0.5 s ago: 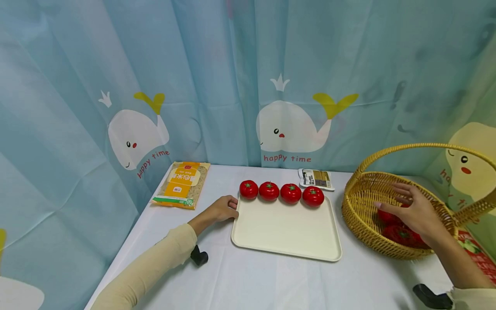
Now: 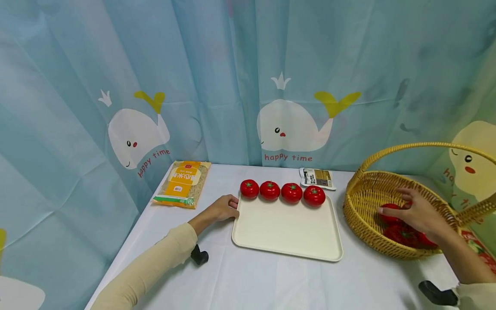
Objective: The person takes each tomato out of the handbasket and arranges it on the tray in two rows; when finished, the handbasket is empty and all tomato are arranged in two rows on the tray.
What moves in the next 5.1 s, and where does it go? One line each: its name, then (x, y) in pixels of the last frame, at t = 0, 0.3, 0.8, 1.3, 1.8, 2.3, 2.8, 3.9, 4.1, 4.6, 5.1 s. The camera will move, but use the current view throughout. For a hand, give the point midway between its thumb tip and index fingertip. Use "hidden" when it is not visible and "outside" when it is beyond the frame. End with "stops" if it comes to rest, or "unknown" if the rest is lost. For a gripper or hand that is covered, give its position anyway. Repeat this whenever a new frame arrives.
red tomato: (391, 214) (383, 211) (376, 211) (371, 210) (368, 199) (367, 199) (365, 200) (364, 198) (363, 198) (366, 198) (372, 193)
right hand: (399, 198) (394, 197) (384, 203) (383, 201) (383, 191) (377, 193) (378, 190) (375, 197) (374, 198) (372, 197) (379, 191)

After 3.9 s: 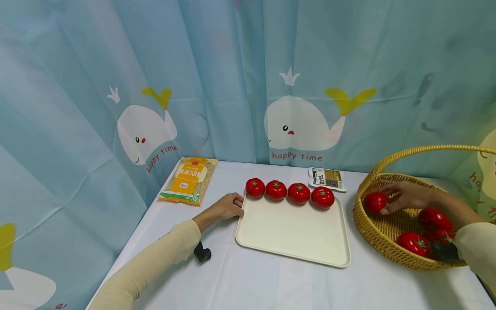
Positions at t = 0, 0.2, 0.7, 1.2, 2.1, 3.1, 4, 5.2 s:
red tomato: (377, 202) (376, 202) (379, 202) (385, 197) (399, 199) (361, 206) (316, 208) (284, 207)
right hand: (389, 201) (388, 202) (386, 201) (394, 195) (409, 197) (367, 203) (322, 205) (289, 204)

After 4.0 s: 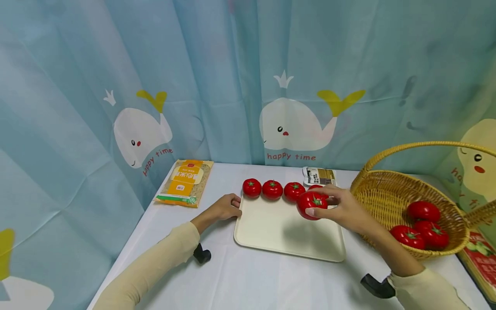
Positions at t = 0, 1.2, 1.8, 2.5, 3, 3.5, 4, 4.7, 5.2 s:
red tomato: (312, 205) (281, 205) (265, 205) (255, 209) stops
right hand: (318, 201) (286, 202) (271, 201) (261, 207) (260, 207) (261, 207) (272, 206) (337, 196) (402, 188)

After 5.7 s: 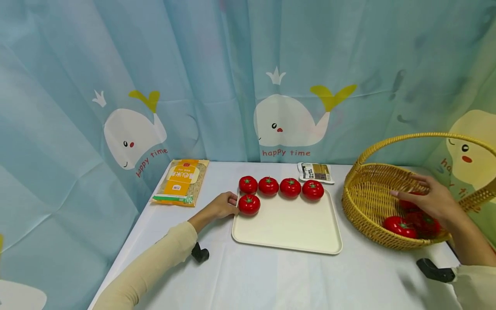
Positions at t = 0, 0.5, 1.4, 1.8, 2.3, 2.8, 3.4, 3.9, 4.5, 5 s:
red tomato: (412, 203) (386, 201) (369, 202) (368, 201) (360, 197) (360, 199) (360, 199) stops
right hand: (416, 182) (404, 178) (380, 182) (378, 190) (375, 187) (376, 184) (369, 187) (366, 194) (366, 197) (369, 194)

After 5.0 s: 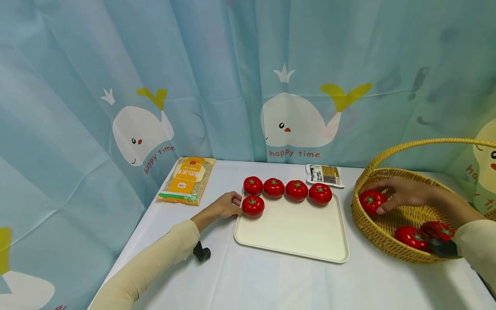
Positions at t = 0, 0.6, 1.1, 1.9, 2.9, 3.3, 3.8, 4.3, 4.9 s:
red tomato: (373, 201) (383, 199) (389, 199) (378, 200) (356, 203) (342, 204) (332, 206) (320, 204) (307, 204)
right hand: (381, 201) (392, 197) (401, 195) (391, 199) (367, 203) (355, 203) (342, 204) (328, 201) (316, 203)

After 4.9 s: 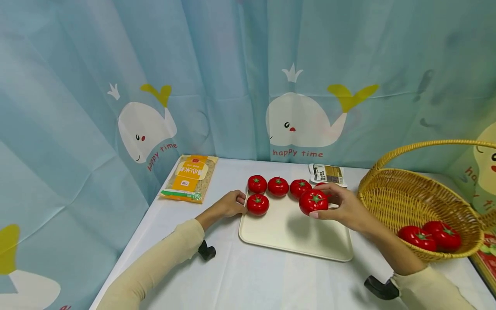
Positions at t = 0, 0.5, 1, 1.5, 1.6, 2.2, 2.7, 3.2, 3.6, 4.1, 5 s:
red tomato: (313, 202) (299, 203) (290, 206) (285, 206) (285, 207) (281, 208) stops
red tomato: (417, 239) (417, 239) (417, 239) (417, 239) (417, 239) (417, 239) (417, 239) (417, 239) (417, 239) (417, 239) (401, 204)
right hand: (322, 202) (309, 203) (299, 205) (295, 205) (294, 206) (291, 206) (292, 207) (307, 210) (352, 212) (422, 221) (416, 192)

